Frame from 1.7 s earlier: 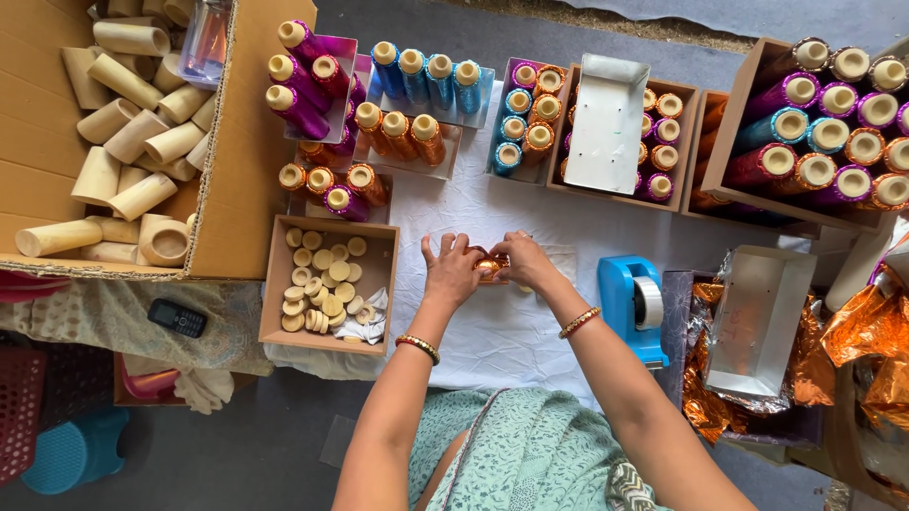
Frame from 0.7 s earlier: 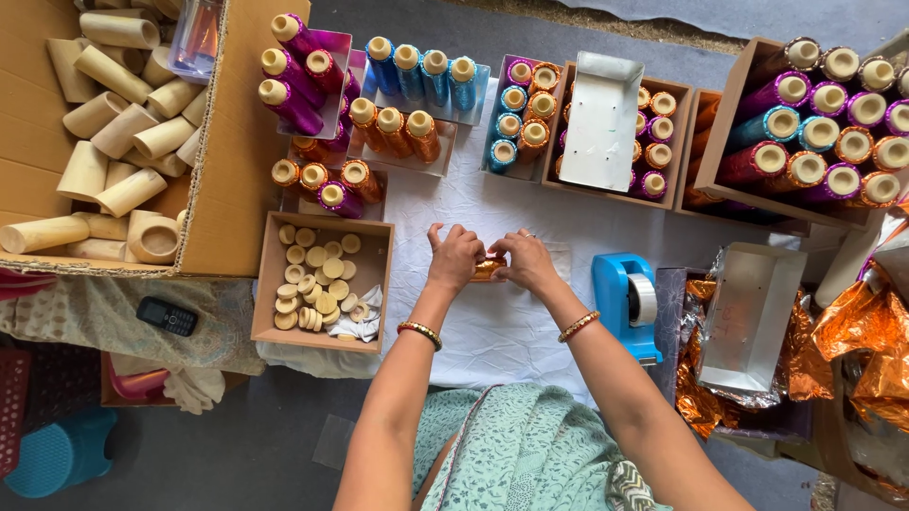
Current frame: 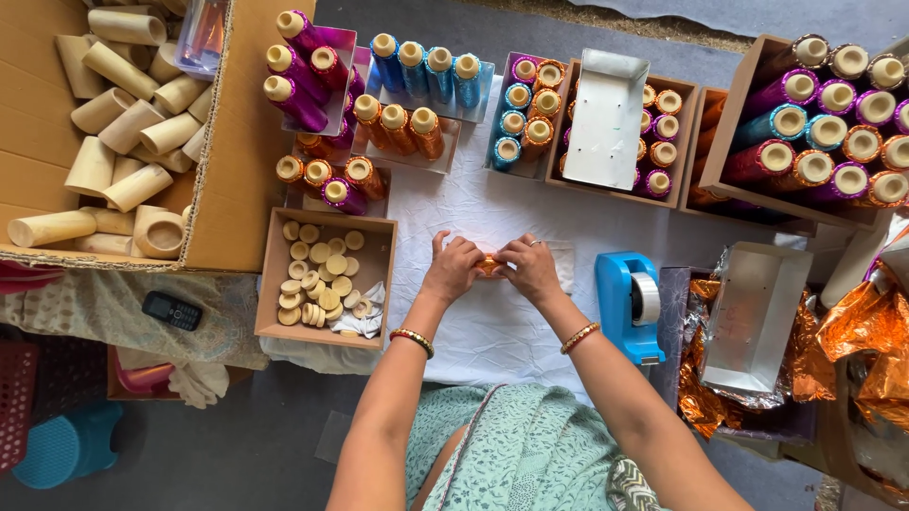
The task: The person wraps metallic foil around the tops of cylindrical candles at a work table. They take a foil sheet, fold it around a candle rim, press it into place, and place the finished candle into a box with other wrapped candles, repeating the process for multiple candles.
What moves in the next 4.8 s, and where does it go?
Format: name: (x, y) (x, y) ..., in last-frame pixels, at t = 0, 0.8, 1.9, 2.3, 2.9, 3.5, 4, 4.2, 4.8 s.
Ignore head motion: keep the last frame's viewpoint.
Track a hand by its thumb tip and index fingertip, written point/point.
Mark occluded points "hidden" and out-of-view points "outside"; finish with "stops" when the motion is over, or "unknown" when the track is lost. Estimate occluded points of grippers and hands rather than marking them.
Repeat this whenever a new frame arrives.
right hand: (493, 275)/(496, 261) (668, 344)/(671, 338) (653, 372)/(677, 361) (652, 368)/(675, 364) (566, 332)/(570, 328) (504, 262)/(496, 245) (500, 260)/(499, 246) (501, 263)/(501, 242) (511, 281)/(499, 249)

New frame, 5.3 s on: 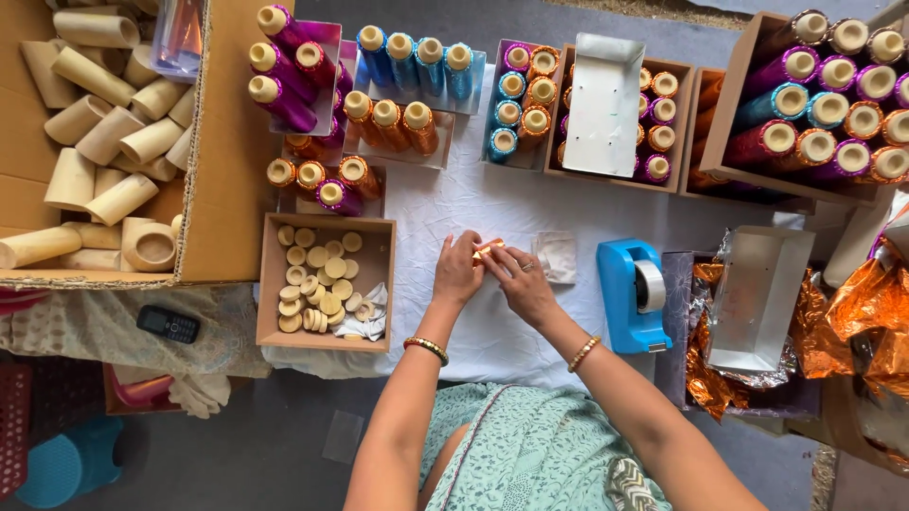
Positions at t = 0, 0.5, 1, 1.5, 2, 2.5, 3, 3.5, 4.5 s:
orange foil-wrapped cylindrical candle: (486, 253) (487, 246) (484, 243) (484, 243) (481, 244) (481, 240) (480, 235) (480, 239) (480, 249)
left hand: (485, 264)/(478, 242) (466, 229)/(470, 220) (471, 245)/(471, 232) (478, 247)/(476, 237) (480, 245)/(470, 234) (474, 243)/(474, 232) (478, 235)/(472, 229) (477, 232)/(475, 229) (477, 261)/(470, 240)
right hand: (505, 277)/(488, 254) (499, 259)/(491, 229) (503, 253)/(487, 224) (488, 249)/(491, 233) (497, 247)/(493, 240) (478, 254)/(483, 227) (482, 245)/(483, 227) (486, 243)/(485, 228) (489, 248)/(497, 241)

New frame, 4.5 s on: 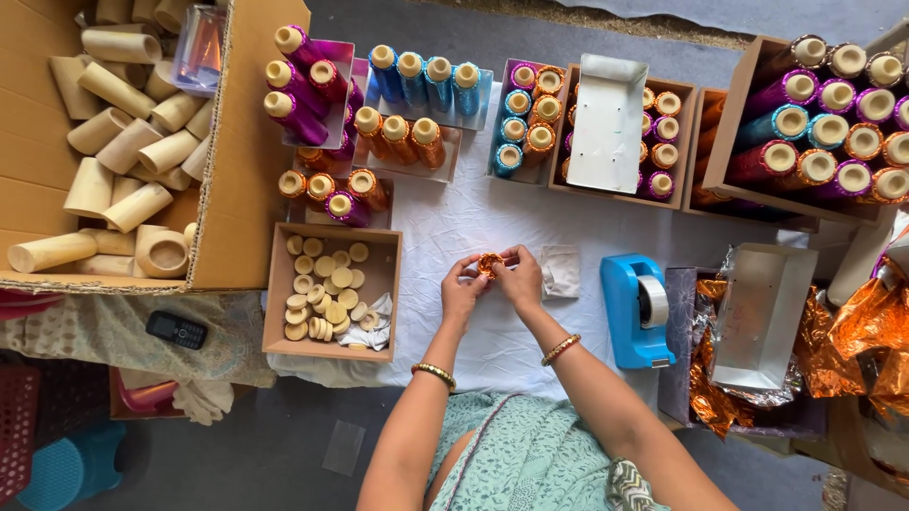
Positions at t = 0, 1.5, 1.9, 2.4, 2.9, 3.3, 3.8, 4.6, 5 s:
orange foil-wrapped cylindrical candle: (489, 265) (492, 263) (477, 252) (458, 230) stops
small round wooden cap: hidden hidden (534, 283) (534, 283) (526, 266) hidden hidden (620, 229) (620, 229)
small white wiping cloth: (561, 271) (561, 271) (561, 271) (578, 268) (574, 275) (535, 248) (537, 253) (576, 262) (556, 294)
left hand: (486, 277)/(479, 257) (486, 267)/(484, 257) (471, 255)/(470, 245) (468, 247)/(460, 219) (533, 274)/(534, 255) (513, 269)/(508, 255) (510, 270)/(510, 254) (516, 266)/(526, 251) (543, 256)/(555, 239)
right hand: (498, 265)/(505, 258) (491, 266)/(493, 252) (523, 261)/(527, 242) (557, 290)/(554, 257) (564, 291)/(562, 280) (526, 262)/(522, 252) (528, 272)/(524, 263) (567, 275)/(565, 263) (541, 312)/(537, 298)

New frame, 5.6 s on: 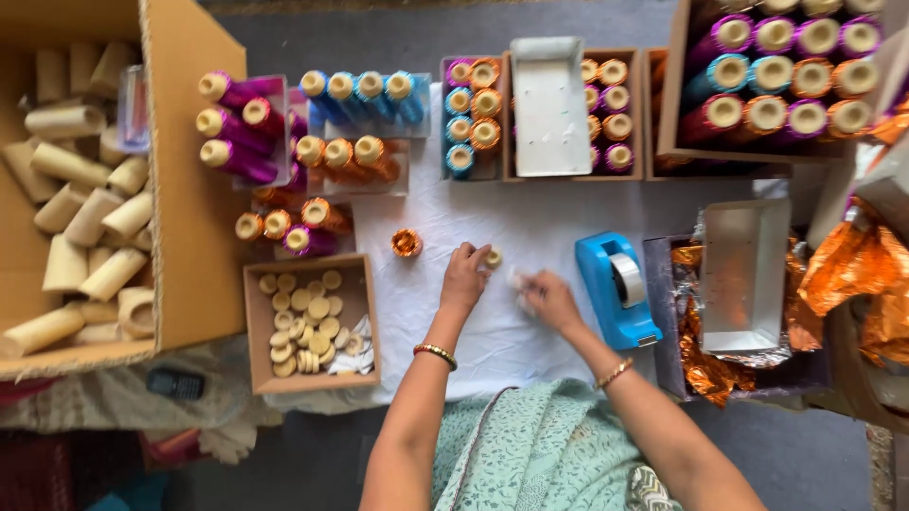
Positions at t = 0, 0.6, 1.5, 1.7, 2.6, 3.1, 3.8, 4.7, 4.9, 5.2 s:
small round wooden cap: (493, 258) (479, 267) (459, 282) (452, 281) (454, 282) stops
small white wiping cloth: (521, 288) (502, 288) (501, 295) (515, 279) (521, 270) (501, 282) (503, 256) (499, 277) (514, 288) (524, 241)
right hand: (525, 293)/(521, 279) (507, 293)/(507, 277) (504, 300)/(499, 286) (523, 282)/(517, 266) (531, 266)/(524, 249) (503, 290)/(499, 264) (503, 262)/(505, 250) (499, 281)/(507, 263) (516, 286)/(516, 267) (525, 251)/(526, 229)

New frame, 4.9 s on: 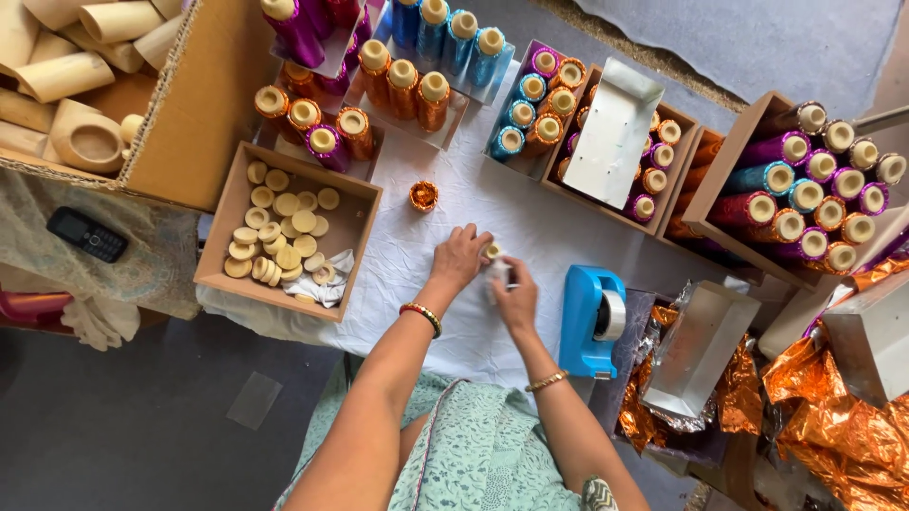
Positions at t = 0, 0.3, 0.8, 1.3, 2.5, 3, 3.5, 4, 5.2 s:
small white wiping cloth: (498, 277) (524, 237) (494, 267) (492, 250) (514, 279) (467, 225) (478, 237) (479, 239) (529, 271)
left hand: (482, 254)/(492, 239) (484, 256)/(489, 240) (485, 261)/(482, 239) (478, 249)/(490, 241) (474, 249)/(472, 232) (464, 247)/(462, 240) (469, 250)/(473, 233) (472, 250)/(472, 232) (481, 250)/(475, 251)
right hand: (498, 276)/(504, 258) (519, 246)/(528, 227) (494, 273)/(499, 256) (489, 261)/(485, 250) (514, 279)/(510, 270) (474, 245)/(471, 226) (493, 243)/(485, 232) (497, 245)/(490, 237) (483, 264)/(478, 238)

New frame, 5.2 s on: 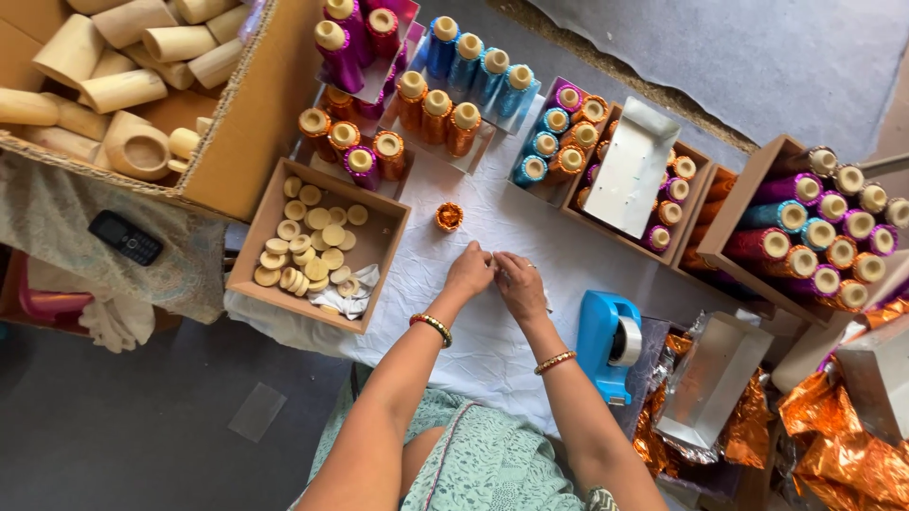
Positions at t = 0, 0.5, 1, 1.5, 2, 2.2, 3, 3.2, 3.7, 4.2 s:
orange foil-wrapped cylindrical candle: (449, 217) (449, 217) (449, 217) (452, 217) (452, 216) (452, 215) (451, 214) (453, 214) (400, 59) (386, 56)
small round wooden cap: hidden (452, 214) (449, 214) (452, 213) (452, 212) (452, 213) (451, 212) (454, 212) (401, 52) (385, 49)
left hand: (496, 263)/(490, 263) (443, 252)/(445, 258) (448, 251)/(447, 259) (449, 252)/(448, 259) (449, 252)/(447, 259) (449, 252)/(448, 259) (449, 252)/(448, 258) (450, 250)/(448, 256) (459, 252)/(456, 260) (465, 255)/(461, 260)
right hand: (498, 275)/(496, 250) (451, 223)/(448, 204) (454, 222)/(444, 204) (442, 218)/(450, 205) (448, 220)/(450, 208) (444, 218)/(449, 208) (449, 231)/(446, 196) (450, 225)/(450, 197) (392, 77)/(392, 33) (379, 67)/(380, 27)

